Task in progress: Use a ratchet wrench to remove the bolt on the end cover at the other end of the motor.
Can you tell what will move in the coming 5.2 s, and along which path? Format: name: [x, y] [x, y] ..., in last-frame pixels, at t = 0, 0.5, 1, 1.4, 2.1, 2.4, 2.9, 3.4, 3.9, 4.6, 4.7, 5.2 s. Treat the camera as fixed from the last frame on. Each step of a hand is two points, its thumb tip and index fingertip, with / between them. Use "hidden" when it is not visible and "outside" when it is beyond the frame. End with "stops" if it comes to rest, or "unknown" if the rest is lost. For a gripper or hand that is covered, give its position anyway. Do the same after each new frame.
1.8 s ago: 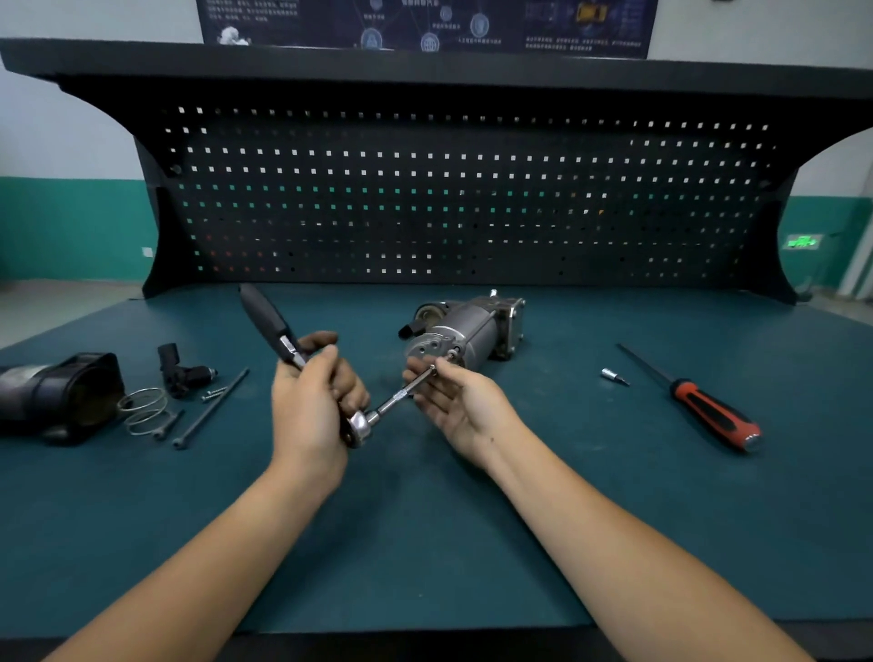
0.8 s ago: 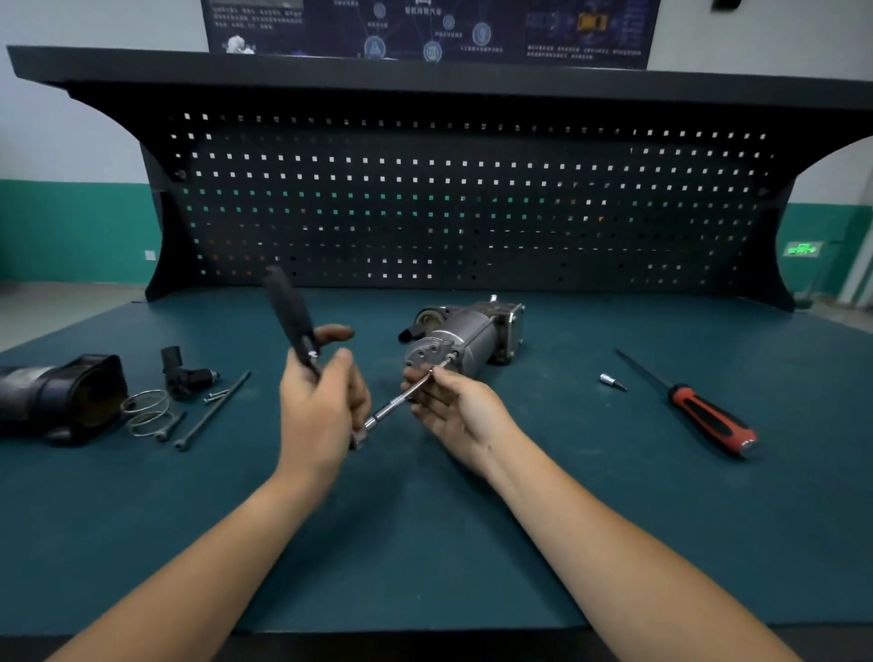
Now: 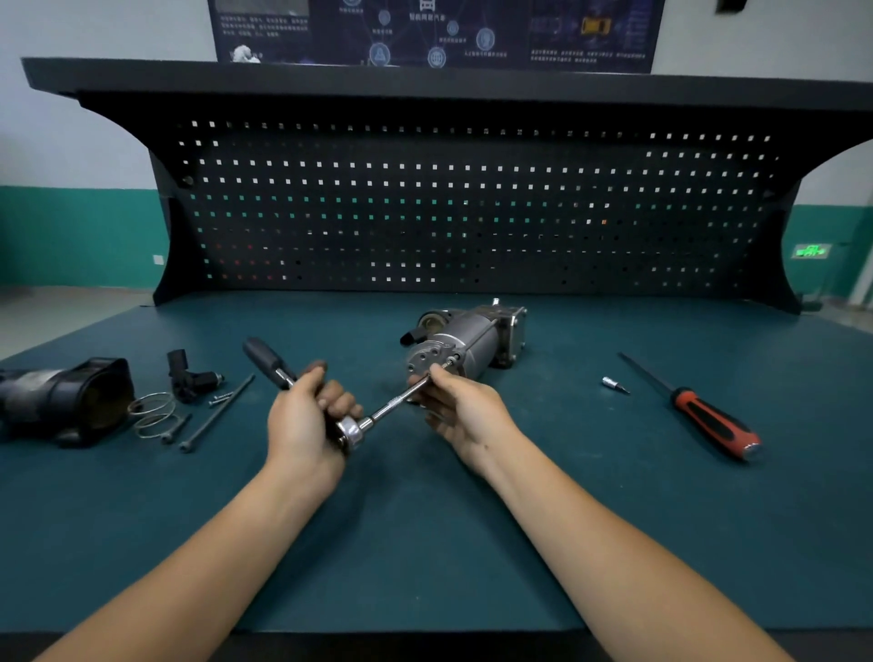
black-handled ratchet wrench with extension: [311, 401] [343, 381] [398, 421] [311, 382] [335, 374] [346, 372] [315, 383] [396, 395] [439, 449] [324, 377] [390, 397] [312, 401]
left hand: [322, 366]/[321, 366] [370, 357]/[373, 351] [411, 404]/[428, 384] [319, 347]/[311, 352] [354, 343]/[360, 340] [366, 344]/[366, 355] [283, 337]/[319, 358] [408, 377]/[393, 408] [457, 440]/[438, 440] [292, 330]/[330, 376] [404, 378]/[401, 407] [269, 356]/[306, 391]

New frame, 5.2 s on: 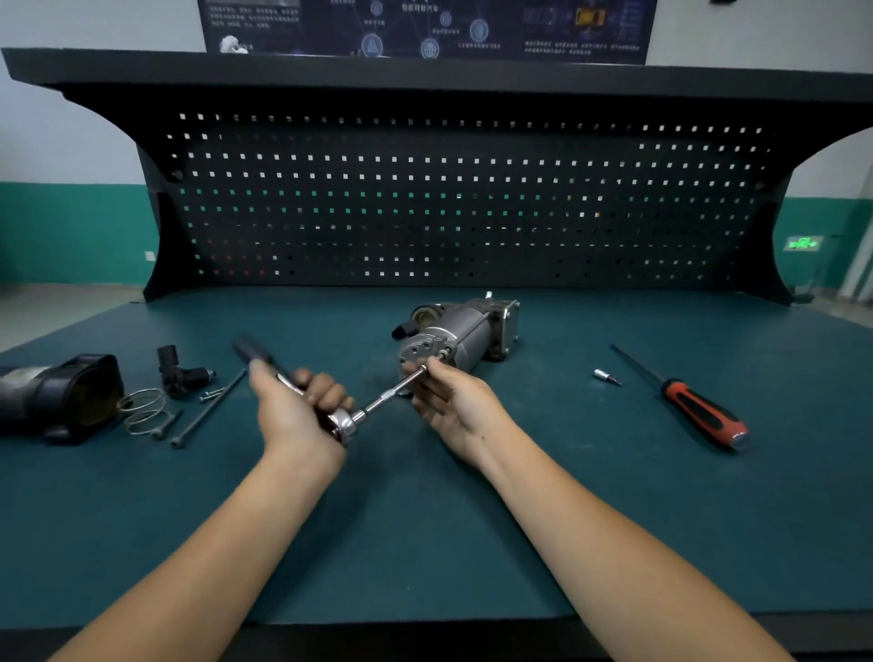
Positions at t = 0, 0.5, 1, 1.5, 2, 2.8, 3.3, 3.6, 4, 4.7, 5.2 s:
black-handled ratchet wrench with extension: [303, 396] [447, 463] [303, 388] [319, 373] [428, 458] [407, 431] [340, 362] [341, 362] [326, 346] [316, 358] [317, 368]
left hand: [259, 351]/[297, 385] [461, 448]/[436, 445] [263, 338]/[303, 378] [280, 321]/[326, 372] [437, 437]/[422, 439] [419, 412]/[405, 415] [341, 336]/[353, 389] [325, 319]/[355, 383] [293, 302]/[338, 356] [293, 315]/[335, 360] [275, 322]/[326, 359]

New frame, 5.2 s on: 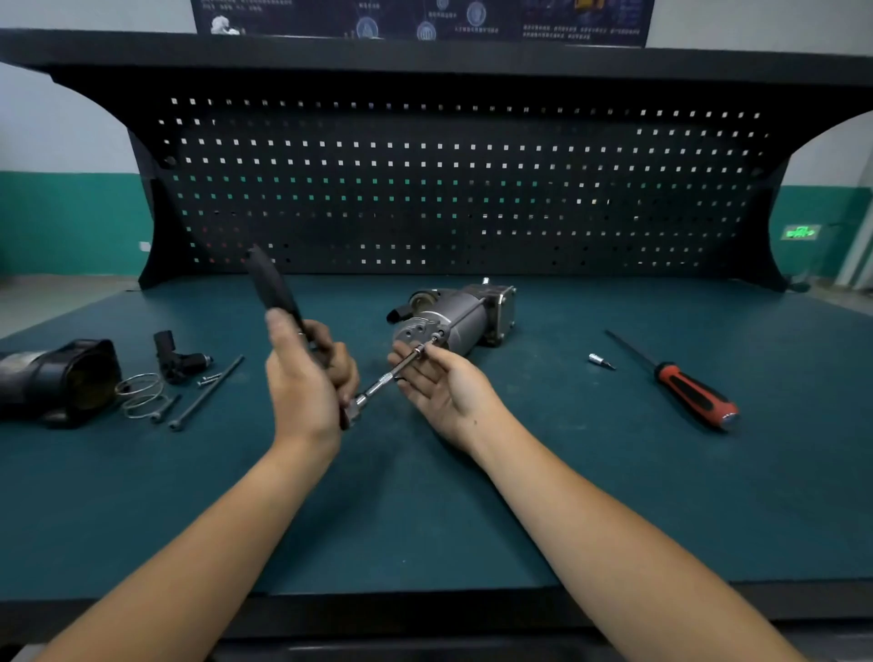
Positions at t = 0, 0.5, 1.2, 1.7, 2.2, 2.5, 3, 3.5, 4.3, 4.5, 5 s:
black-handled ratchet wrench with extension: [312, 349] [408, 418] [300, 346] [292, 341] [316, 332] [291, 351] [288, 346] [352, 369] [377, 395] [335, 349] [344, 355]
left hand: [271, 304]/[322, 341] [427, 402]/[416, 403] [271, 299]/[301, 346] [247, 305]/[297, 343] [306, 297]/[326, 348] [258, 310]/[298, 347] [256, 297]/[287, 344] [372, 323]/[360, 367] [394, 376]/[388, 387] [320, 312]/[341, 363] [356, 331]/[347, 362]
right hand: [419, 348]/[408, 345] [413, 348]/[406, 351] [411, 352]/[401, 348] [410, 346]/[399, 344] [410, 341]/[399, 346] [410, 345]/[401, 344] [410, 345]/[399, 343] [410, 347]/[404, 346] [406, 347]/[398, 347] [412, 345]/[401, 340] [401, 344]/[399, 346]

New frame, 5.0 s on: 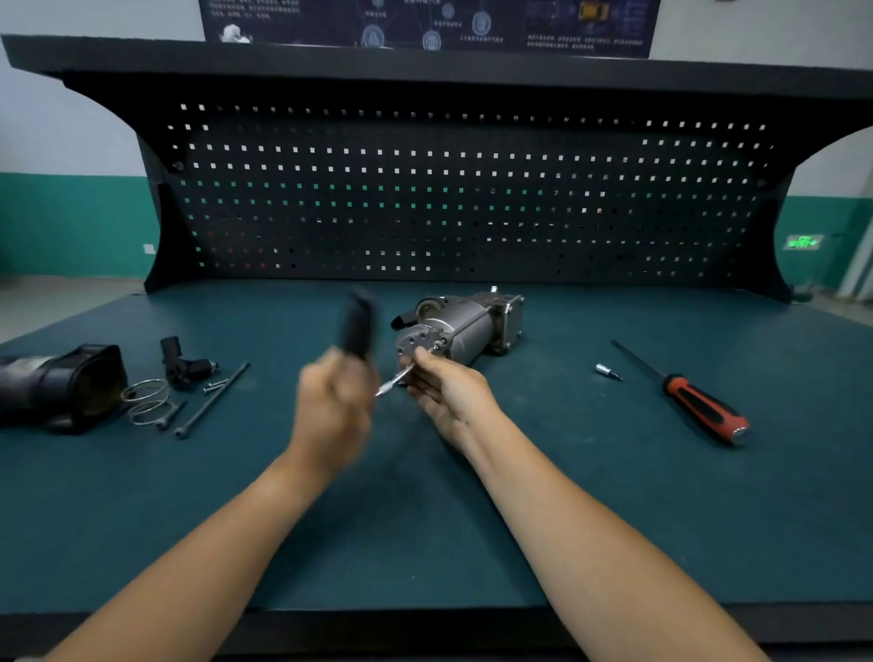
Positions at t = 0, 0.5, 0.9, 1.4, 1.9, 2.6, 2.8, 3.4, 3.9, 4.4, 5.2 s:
black-handled ratchet wrench with extension: [355, 366] [296, 374] [354, 379] [298, 389] [372, 377] [386, 418] [305, 358] [375, 404] [296, 371] [318, 359] [304, 355]
left hand: [367, 342]/[357, 373] [255, 330]/[294, 366] [358, 346]/[369, 381] [260, 345]/[289, 379] [385, 355]/[375, 383] [439, 408]/[408, 410] [279, 308]/[309, 362] [408, 387]/[388, 403] [256, 320]/[295, 367] [294, 312]/[325, 366] [272, 313]/[314, 363]

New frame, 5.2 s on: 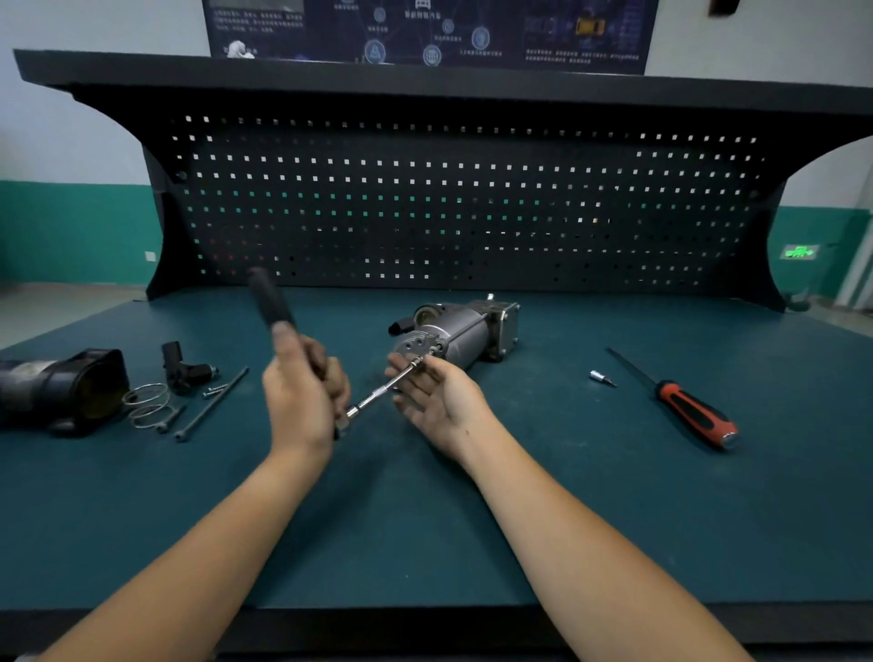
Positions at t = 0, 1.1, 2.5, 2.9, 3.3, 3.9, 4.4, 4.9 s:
black-handled ratchet wrench with extension: [303, 359] [295, 390] [296, 388] [364, 402] [296, 397] [314, 356] [343, 371] [294, 397]
left hand: [272, 318]/[312, 367] [246, 337]/[293, 374] [244, 337]/[287, 376] [382, 370]/[366, 385] [246, 349]/[289, 378] [293, 315]/[320, 368] [367, 347]/[355, 374] [247, 352]/[286, 381]

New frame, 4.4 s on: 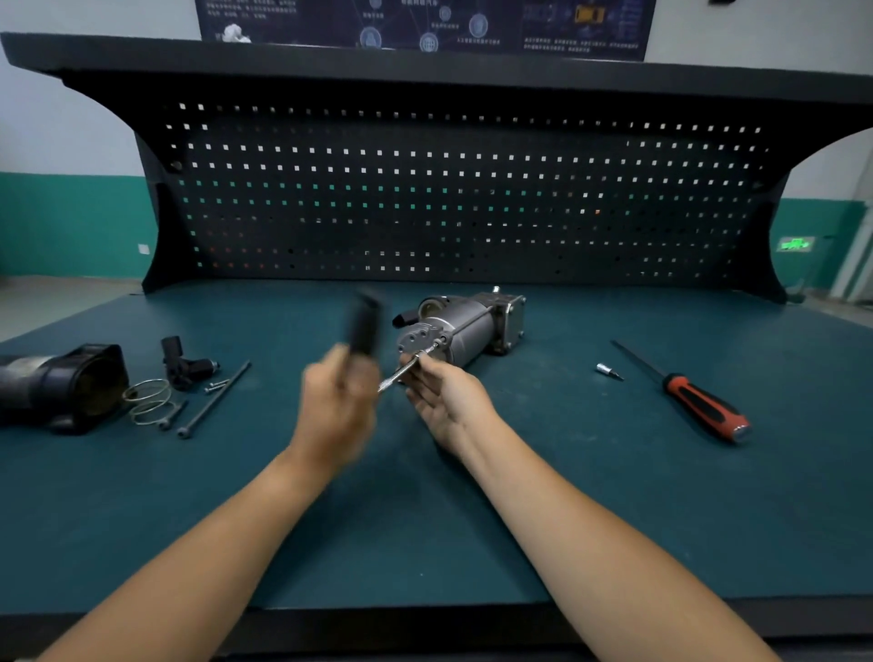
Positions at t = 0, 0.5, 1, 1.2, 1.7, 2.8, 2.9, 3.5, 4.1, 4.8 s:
black-handled ratchet wrench with extension: [355, 366] [300, 392] [363, 359] [294, 344] [375, 408] [288, 371] [292, 384] [288, 367] [335, 336] [353, 343]
left hand: [379, 341]/[366, 369] [251, 346]/[293, 376] [364, 320]/[370, 374] [253, 294]/[291, 336] [404, 374]/[390, 387] [249, 324]/[280, 358] [246, 339]/[280, 371] [246, 318]/[283, 355] [343, 332]/[333, 337] [361, 338]/[369, 290]
right hand: [412, 362]/[407, 357] [411, 355]/[406, 351] [412, 349]/[415, 360] [419, 345]/[413, 346] [398, 345]/[398, 345] [406, 345]/[399, 340] [403, 347]/[397, 341] [406, 347]/[401, 344] [404, 342]/[399, 343] [399, 339]/[397, 343]

